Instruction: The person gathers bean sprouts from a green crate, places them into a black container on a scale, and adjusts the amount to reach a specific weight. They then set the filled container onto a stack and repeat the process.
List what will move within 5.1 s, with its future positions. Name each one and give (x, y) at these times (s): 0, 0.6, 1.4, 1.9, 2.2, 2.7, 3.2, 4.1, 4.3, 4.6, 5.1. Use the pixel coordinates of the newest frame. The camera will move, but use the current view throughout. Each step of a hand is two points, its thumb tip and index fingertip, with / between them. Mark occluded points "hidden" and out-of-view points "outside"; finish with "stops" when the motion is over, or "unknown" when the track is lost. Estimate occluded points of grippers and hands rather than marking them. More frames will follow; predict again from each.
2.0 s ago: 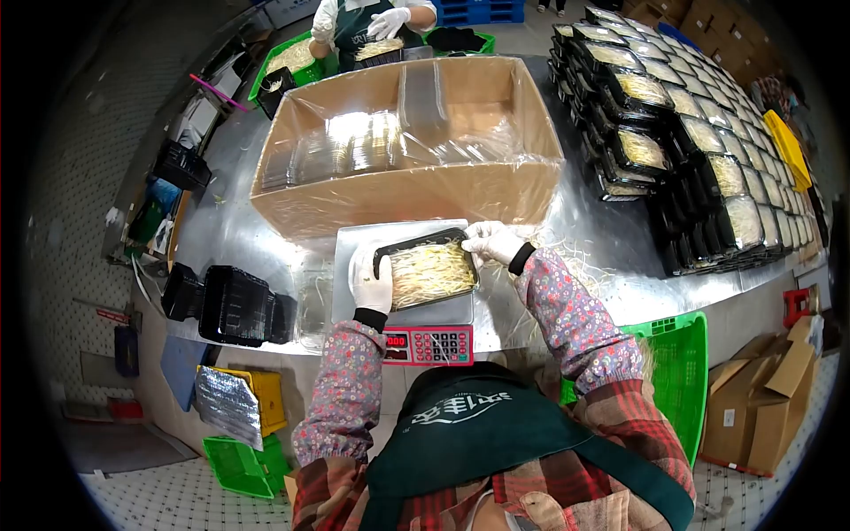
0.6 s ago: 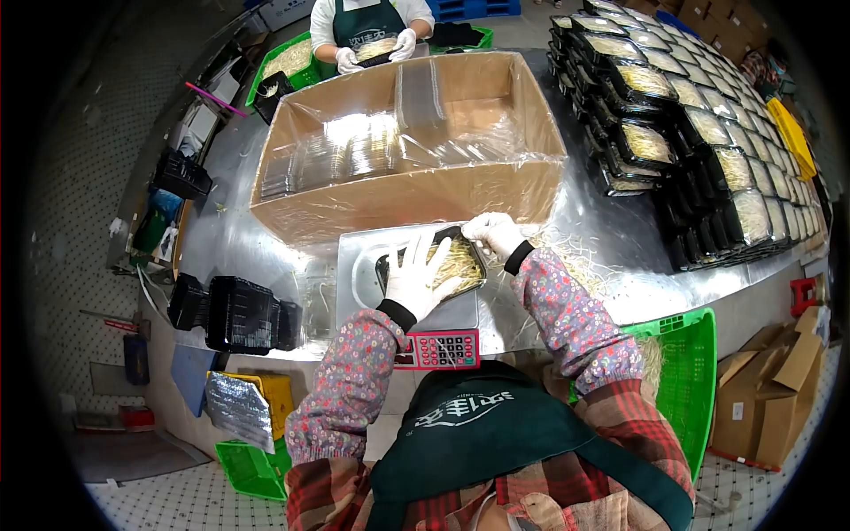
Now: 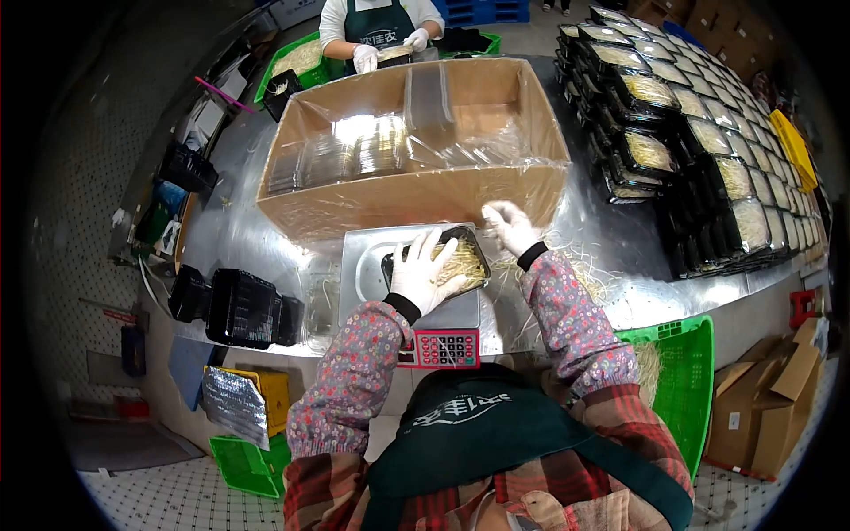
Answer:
black tray of bean sprouts with clear lid: (437, 264) (439, 264) (433, 272) (434, 269) (428, 264) (527, 210) (664, 137) (674, 132) stops
black plastic tray: hidden hidden hidden hidden hidden hidden hidden (198, 280) (329, 190) (573, 253) (572, 256)
left hand: (460, 280)/(452, 242) (459, 281)/(451, 243) (385, 293)/(381, 291) (393, 295)/(394, 299) (393, 295)/(388, 295) (348, 288)/(348, 282) (331, 284)/(320, 275) (217, 290)/(206, 298) (339, 249)/(325, 240) (549, 278)/(563, 273) (610, 388)/(634, 384)
right hand: (483, 212)/(489, 206) (474, 234)/(478, 241) (483, 279)/(491, 279) (483, 279)/(490, 276) (474, 250)/(489, 239) (556, 208)/(556, 206) (667, 148)/(661, 156) (629, 355)/(656, 350) (612, 364)/(632, 359) (612, 387)/(633, 375) (615, 422)/(634, 410)

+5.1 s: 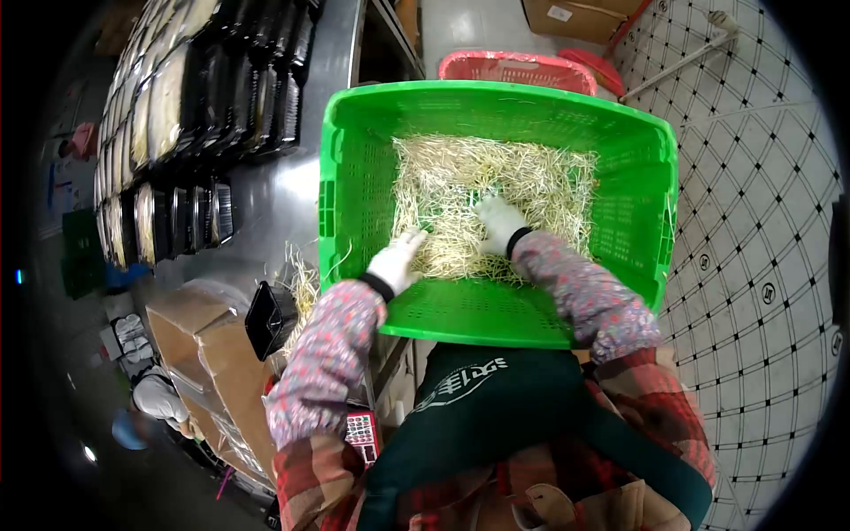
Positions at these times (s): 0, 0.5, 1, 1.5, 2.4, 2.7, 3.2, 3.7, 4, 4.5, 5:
bunch of bean sprouts: hidden (455, 235) (444, 222) (444, 212) (465, 233) (467, 222) (474, 223) (456, 216) (438, 227) (434, 213) (439, 213)
left hand: (416, 276)/(422, 231) (434, 245)/(440, 218) (436, 238)/(434, 204) (449, 249)/(428, 203) (437, 255)/(446, 230) (453, 245)/(460, 197) (454, 234)/(450, 216) (436, 242)/(430, 210) (356, 249)/(350, 224) (230, 350)/(216, 345) (250, 354)/(258, 357)
right hand: (485, 245)/(482, 202) (472, 235)/(464, 223) (470, 232)/(452, 196) (463, 246)/(463, 197) (502, 173)/(495, 154) (488, 221)/(475, 171) (518, 207)/(510, 199) (475, 218)/(477, 179) (446, 252)/(452, 190) (451, 239)/(460, 183) (456, 234)/(462, 193)

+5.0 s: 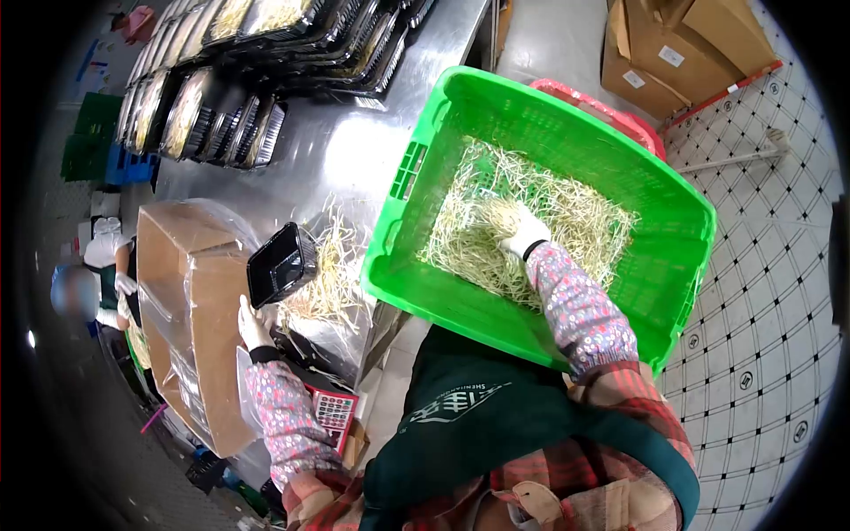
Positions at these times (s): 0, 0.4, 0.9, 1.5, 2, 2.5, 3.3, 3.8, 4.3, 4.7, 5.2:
black plastic tray: (282, 265) (274, 269) (256, 358) (259, 406) stops
bunch of bean sprouts: (497, 219) (514, 219) (352, 343) (236, 427) (245, 432) (244, 436) (251, 424) (251, 419) stops
left hand: (243, 297)/(248, 303) (244, 306)/(239, 306) (260, 400)/(229, 388) (255, 434)/(233, 426) (253, 424)/(234, 418) (241, 455)/(223, 452) (256, 429)/(235, 428) (252, 435)/(233, 431) (252, 432)/(237, 426) (239, 463)/(227, 458) (247, 415)/(237, 407)
right hand: (503, 245)/(520, 209) (521, 250)/(538, 182) (264, 397)/(246, 378) (265, 440)/(246, 431) (241, 398)/(244, 393) (239, 344)/(239, 328) (255, 407)/(244, 400) (246, 376)/(226, 361) (234, 401)/(233, 393) (286, 304)/(264, 294) (244, 398)/(242, 393)

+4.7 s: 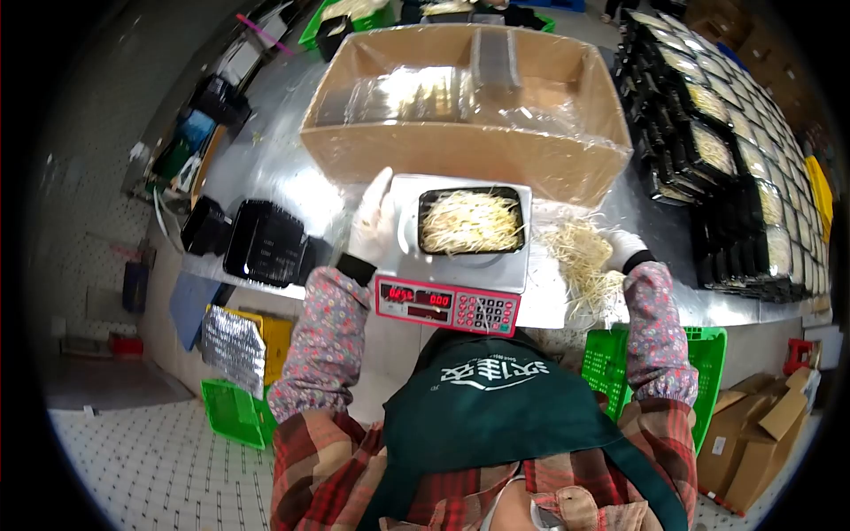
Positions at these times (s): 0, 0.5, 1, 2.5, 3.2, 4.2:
black plastic tray: (470, 222) (470, 222) (470, 222) (418, 241) (470, 210) (466, 230)
bunch of bean sprouts: (470, 222) (485, 222) (489, 222) (432, 240) (470, 210) (466, 230)
left hand: (390, 199)/(389, 175) (481, 216)/(481, 197) (474, 203)/(475, 176) (419, 231)/(421, 197) (364, 171)/(353, 153) (417, 218)/(415, 207)
right hand: (604, 259)/(602, 231) (521, 221)/(522, 216) (540, 229)/(542, 206) (533, 202)/(542, 189) (580, 82)/(585, 82) (499, 195)/(497, 193)

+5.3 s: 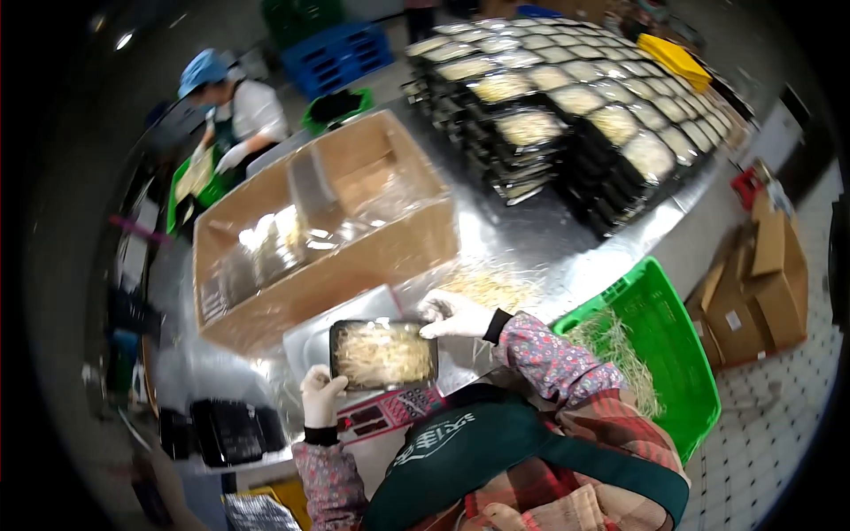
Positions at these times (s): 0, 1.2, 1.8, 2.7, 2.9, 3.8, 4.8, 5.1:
black plastic tray: (384, 354) (533, 106) (533, 106) (533, 106) (533, 106) (533, 106) (533, 106) hidden
black plastic tray: hidden hidden (218, 421) (218, 426) (212, 428) (259, 303) (498, 270) (498, 270)
bunch of bean sprouts: (384, 354) (532, 106) (532, 106) hidden hidden hidden hidden hidden
clear plastic lid: (384, 353) (532, 106) (532, 106) hidden hidden hidden hidden hidden
left hand: (345, 378)/(335, 378) (267, 400)/(234, 392) (219, 435)/(215, 436) (239, 446)/(232, 449) (232, 438)/(228, 439) (275, 332)/(265, 323) (588, 368)/(611, 356) (562, 383)/(592, 363)
right hand: (423, 340)/(424, 324) (577, 141)/(576, 143) (547, 289)/(551, 281) (301, 416)/(285, 383) (331, 350)/(324, 313) (478, 351)/(503, 325) (619, 400)/(635, 380) (587, 383)/(595, 366)

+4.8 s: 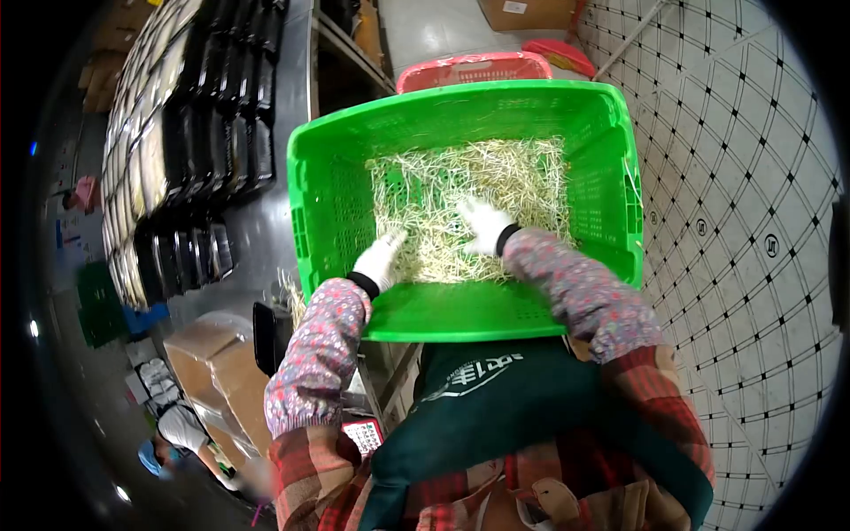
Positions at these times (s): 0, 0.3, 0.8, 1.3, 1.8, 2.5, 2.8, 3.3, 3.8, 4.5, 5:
bunch of bean sprouts: hidden hidden (479, 180) (434, 227) (435, 184) (432, 224) (423, 180) (437, 201) (436, 202) (428, 216) (429, 190)
left hand: (399, 274)/(404, 232) (426, 278)/(424, 226) (456, 192)/(471, 163) (411, 252)/(413, 215) (420, 203)/(422, 177) (414, 252)/(409, 235) (422, 248)/(432, 221) (429, 216)/(428, 168) (422, 220)/(414, 208) (414, 210)/(420, 217) (267, 301)/(263, 290)
right hand: (470, 246)/(464, 200) (441, 248)/(428, 227) (494, 185)/(501, 165) (480, 228)/(453, 202) (458, 187)/(453, 164) (459, 210)/(448, 201) (433, 181)/(430, 162) (462, 196)/(446, 165) (463, 168)/(467, 167) (440, 226)/(435, 176) (435, 204)/(439, 188)

